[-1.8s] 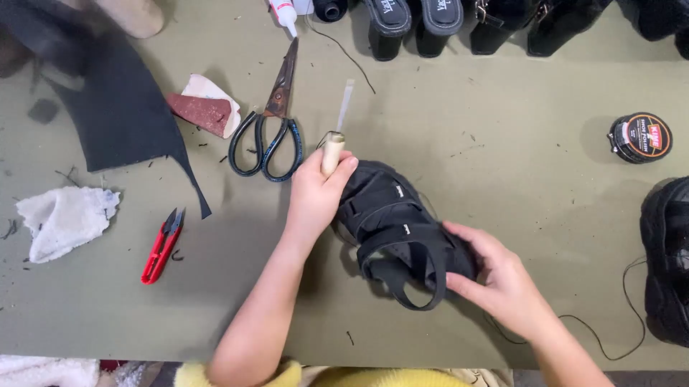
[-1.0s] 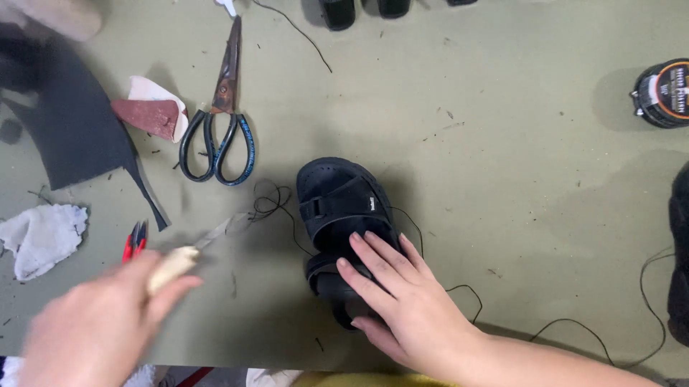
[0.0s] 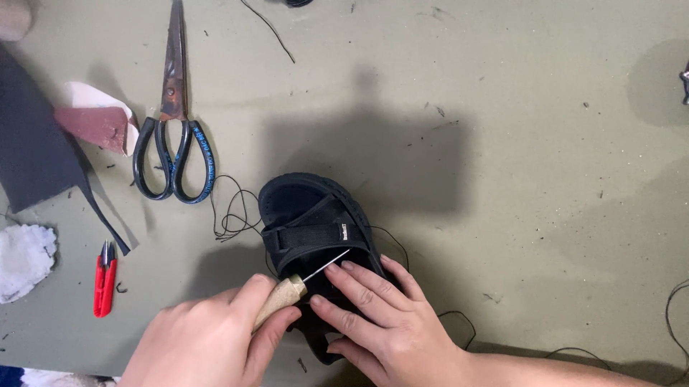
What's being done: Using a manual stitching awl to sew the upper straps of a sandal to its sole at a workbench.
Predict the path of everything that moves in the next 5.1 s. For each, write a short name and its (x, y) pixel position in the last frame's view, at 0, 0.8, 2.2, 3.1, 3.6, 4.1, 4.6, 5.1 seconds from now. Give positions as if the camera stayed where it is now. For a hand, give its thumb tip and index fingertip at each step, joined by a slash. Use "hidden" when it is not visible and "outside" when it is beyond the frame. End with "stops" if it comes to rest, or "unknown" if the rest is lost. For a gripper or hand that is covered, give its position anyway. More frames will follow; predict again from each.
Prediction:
wooden-handled stitching awl: (289, 292) (292, 289) (304, 284) (295, 290) (286, 299) (279, 306) (280, 301) (284, 297)
left hand: (291, 316)/(259, 309) (290, 313)/(257, 310) (310, 305)/(273, 295) (303, 314)/(267, 300) unknown
right hand: (325, 341)/(313, 301) (328, 344)/(316, 305) (339, 336)/(326, 301) (349, 341)/(383, 266) (342, 333)/(364, 241) (349, 316)/(357, 242) (354, 303)/(361, 237) (352, 305)/(365, 235)

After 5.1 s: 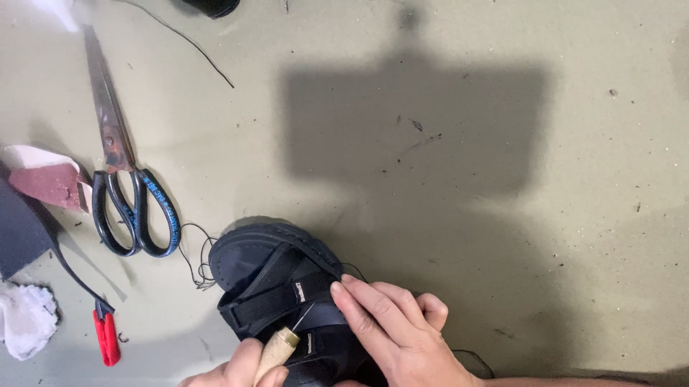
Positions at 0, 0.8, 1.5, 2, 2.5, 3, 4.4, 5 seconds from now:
black strapped sandal: (289, 299) (293, 301) (294, 297) (296, 291) (288, 303) (322, 288) (299, 330) (297, 333)
wooden-handled stitching awl: (276, 340) (282, 336) (289, 330) (301, 316) (295, 319) (289, 307) (263, 330) (262, 332)
long black stitching thread: (198, 260) (198, 260) (198, 260) (198, 260) (198, 260) (198, 260) outside (335, 335)
right hand: (330, 382)/(341, 288) outside/(344, 288) outside/(344, 289) outside/(342, 288) outside/(339, 294) (344, 367)/(361, 272) unknown

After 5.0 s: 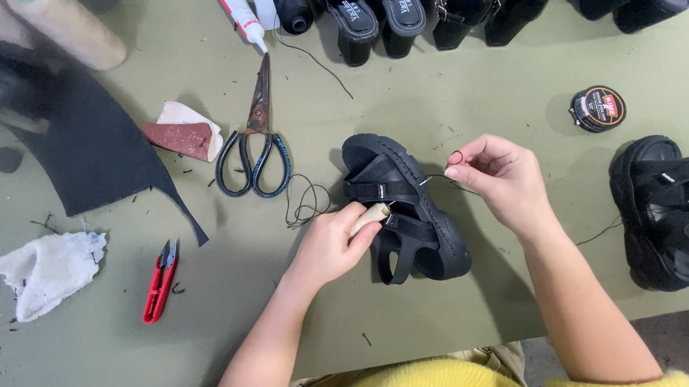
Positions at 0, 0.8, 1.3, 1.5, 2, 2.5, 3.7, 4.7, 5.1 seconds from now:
black strapped sandal: (405, 206) (404, 207) (407, 199) (404, 196) (403, 196) (397, 187) (392, 188) stops
wooden-handled stitching awl: (375, 215) (374, 214) (387, 209) (391, 207) (389, 206) (391, 205) (387, 212) (377, 217) (381, 227)
long black stitching thread: (448, 175) (437, 181) (434, 170) (432, 165) (432, 164) (431, 161) (424, 163) stops
left hand: (374, 226)/(366, 226) (373, 224)/(367, 227) (385, 220)/(378, 229) (391, 218)/(383, 227) (388, 218)/(381, 226) (393, 216)/(385, 224) (382, 221)/(383, 239) (380, 233)/(366, 234) (370, 223)/(387, 248)
right hand: (445, 172)/(448, 160) (439, 190)/(438, 191) (450, 177)/(440, 182) (449, 187)/(434, 178) (454, 190)/(435, 173) (413, 214)/(435, 173) (419, 190)/(429, 171) stops

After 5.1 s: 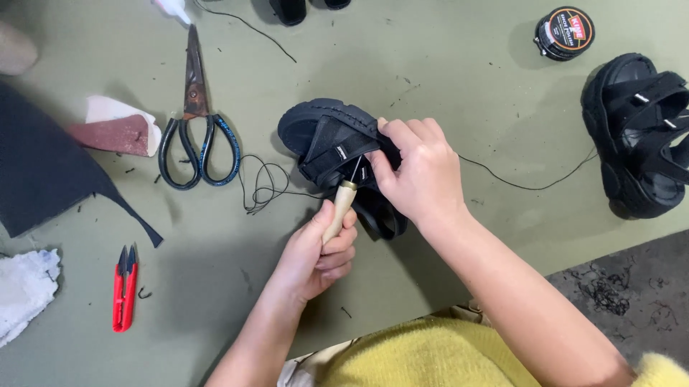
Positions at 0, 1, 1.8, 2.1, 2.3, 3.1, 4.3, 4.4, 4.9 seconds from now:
black strapped sandal: (344, 159) (343, 159) (353, 156) (350, 162) (351, 162) (357, 171) (358, 169) (355, 172) (348, 186)
wooden-handled stitching awl: (343, 199) (340, 204) (329, 238) (334, 219) (333, 221) (341, 228) hidden hidden (260, 140)
long black stitching thread: (379, 125) (376, 122) (343, 182) (349, 162) (350, 159) (362, 177) (217, 287) (231, 284) (366, 141)
left hand: (330, 197)/(352, 220) (328, 207)/(349, 225) (326, 252)/(330, 273) (336, 230)/(329, 259) (335, 231)/(327, 263) (341, 239)/(338, 265) outside outside (286, 143)/(283, 128)
right hand: (377, 152)/(383, 135) (373, 156)/(379, 130) (377, 140)/(384, 120) (377, 146)/(378, 123) (378, 142)/(376, 126) (379, 149)/(374, 129) (382, 148)/(379, 129) (382, 152)/(378, 128) (369, 164)/(366, 147)

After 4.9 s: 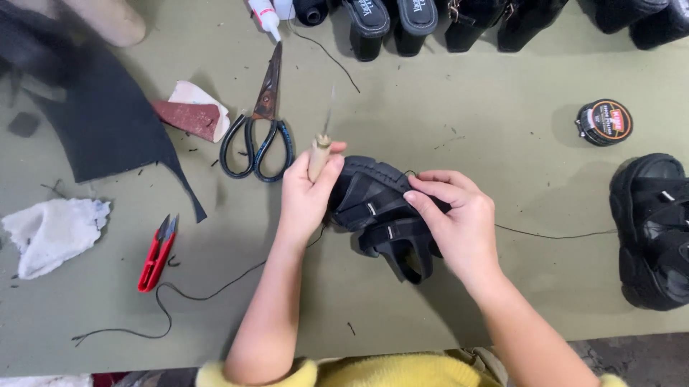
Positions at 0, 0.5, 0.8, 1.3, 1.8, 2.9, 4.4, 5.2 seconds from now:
black strapped sandal: (385, 210) (387, 211) (397, 210) (403, 211) (394, 212) (404, 214) (406, 213) (396, 209)
wooden-handled stitching awl: (320, 152) (330, 158) (334, 160) (330, 160) (333, 161) (328, 163) stops
long black stitching thread: (411, 174) (416, 179) (420, 172) (429, 179) (421, 168) (421, 160) hidden (527, 215)
left hand: (341, 160)/(342, 146) (348, 172)/(342, 155) (351, 175)/(342, 162) (353, 172)/(346, 158) (351, 173)/(343, 160) (353, 176)/(347, 159) (350, 173)/(346, 159) (352, 171)/(347, 151)
right hand: (410, 194)/(410, 180) (409, 178)/(425, 201) (420, 172)/(454, 198) (464, 133)/(467, 138) (414, 187)/(407, 177) (428, 149)/(426, 167) unknown

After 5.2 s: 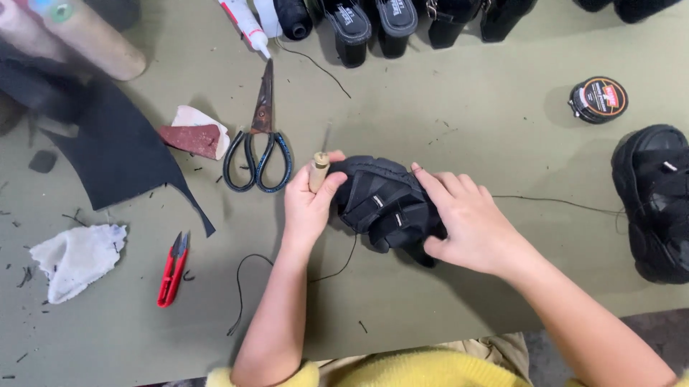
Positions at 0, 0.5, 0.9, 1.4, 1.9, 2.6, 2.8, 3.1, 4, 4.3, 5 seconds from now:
wooden-handled stitching awl: (319, 168) (356, 270) (348, 313) (379, 266) (318, 310) (323, 273) (360, 279) (362, 270) (349, 298) (209, 299) (315, 177)
long black stitching thread: (517, 198) (305, 304) (353, 279) (323, 301) (364, 261) (355, 257) (364, 255) (361, 248) (353, 264) (324, 275) (542, 197)
left hand: (343, 172)/(337, 154) (354, 275)/(346, 247) (355, 305)/(359, 304) (387, 275)/(374, 243) (353, 281)/(350, 289) (338, 273)/(342, 271) (354, 279)/(361, 258) (355, 278)/(359, 250) (342, 296)/(347, 277) (232, 304)/(228, 286) (339, 185)/(345, 170)
right hand: (435, 243)/(418, 174) (418, 204)/(418, 166) (419, 200)/(419, 166) (417, 202)/(417, 176) (417, 199)/(416, 172) (415, 190)/(421, 175) (415, 188)/(423, 176) (417, 183)/(425, 172) (414, 200)/(423, 185) (411, 213)/(419, 197) (405, 222)/(416, 198)

